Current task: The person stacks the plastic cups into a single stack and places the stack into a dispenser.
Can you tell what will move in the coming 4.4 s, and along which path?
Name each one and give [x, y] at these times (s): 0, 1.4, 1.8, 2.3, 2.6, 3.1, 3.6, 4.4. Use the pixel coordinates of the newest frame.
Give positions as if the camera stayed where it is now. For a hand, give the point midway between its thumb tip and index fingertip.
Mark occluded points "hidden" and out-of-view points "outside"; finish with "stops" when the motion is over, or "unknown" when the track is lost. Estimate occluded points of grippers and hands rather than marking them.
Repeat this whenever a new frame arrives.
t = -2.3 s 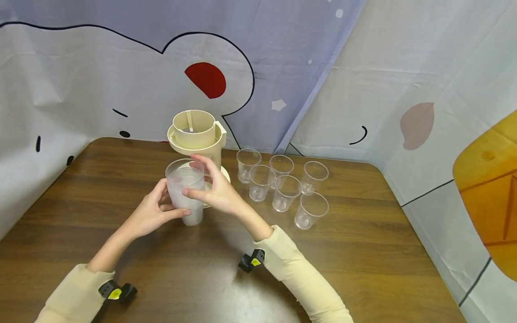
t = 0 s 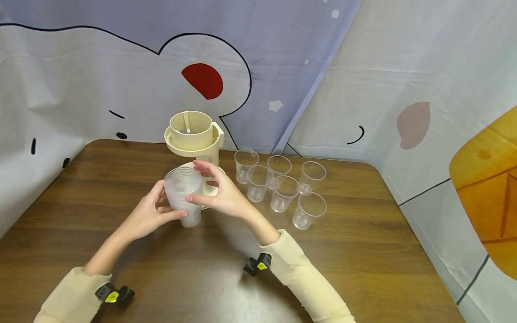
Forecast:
right hand: [193, 178] [237, 182] [251, 184] [277, 187] [289, 187] [307, 187] [317, 189] [317, 198]

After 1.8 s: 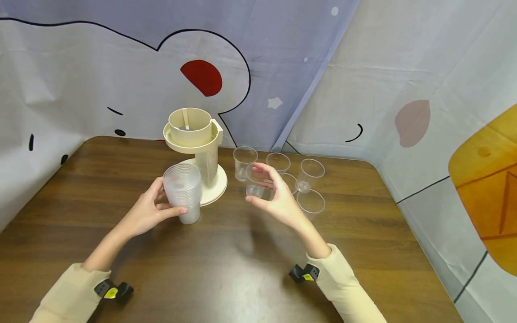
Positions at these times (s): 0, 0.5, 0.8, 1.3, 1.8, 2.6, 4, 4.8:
right hand: [250, 181] [276, 184] [288, 185] [306, 184] [316, 187] [316, 195] [307, 203] [308, 203]

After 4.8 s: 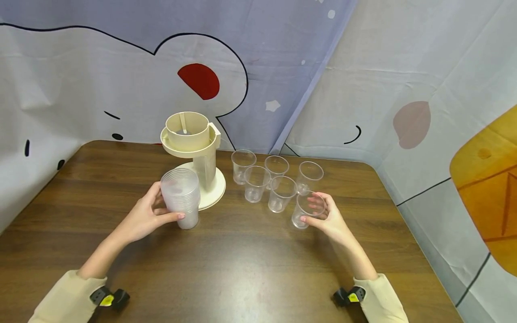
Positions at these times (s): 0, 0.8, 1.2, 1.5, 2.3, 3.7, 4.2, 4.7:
clear plastic cup: [308, 210] [311, 206] [309, 208] [302, 206] [285, 199] [247, 185] [238, 176] [227, 172]
right hand: [307, 206] [310, 200] [306, 200] [301, 199] [284, 193] [246, 180] [237, 173] [227, 169]

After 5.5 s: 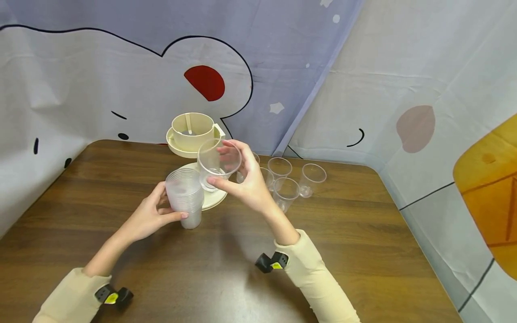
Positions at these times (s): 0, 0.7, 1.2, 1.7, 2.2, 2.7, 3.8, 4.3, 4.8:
clear plastic cup: [218, 163] [204, 161] [196, 161] [191, 165] [187, 172] [186, 175] [184, 180] stops
right hand: [218, 161] [204, 158] [195, 158] [191, 160] [189, 164] [189, 167] [188, 172] stops

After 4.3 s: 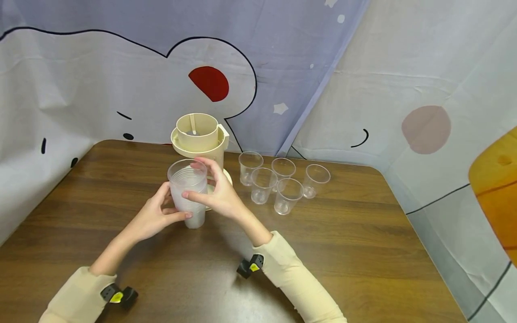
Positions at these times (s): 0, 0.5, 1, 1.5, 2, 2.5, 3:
right hand: [192, 175] [192, 176] [191, 176] [191, 176] [191, 176] [192, 176] [205, 171]

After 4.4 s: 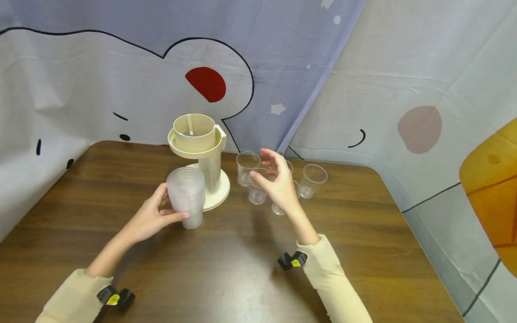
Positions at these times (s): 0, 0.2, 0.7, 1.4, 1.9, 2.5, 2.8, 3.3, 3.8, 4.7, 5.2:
clear plastic cup: [280, 203] [280, 203] [280, 203] [280, 203] [280, 203] [280, 203] [286, 196] [286, 195] [285, 195] [288, 193] [284, 189]
right hand: [256, 162] [262, 162] [276, 164] [291, 179] [291, 187] [289, 190] [288, 191] [286, 190] [285, 191] [287, 186] [283, 181]

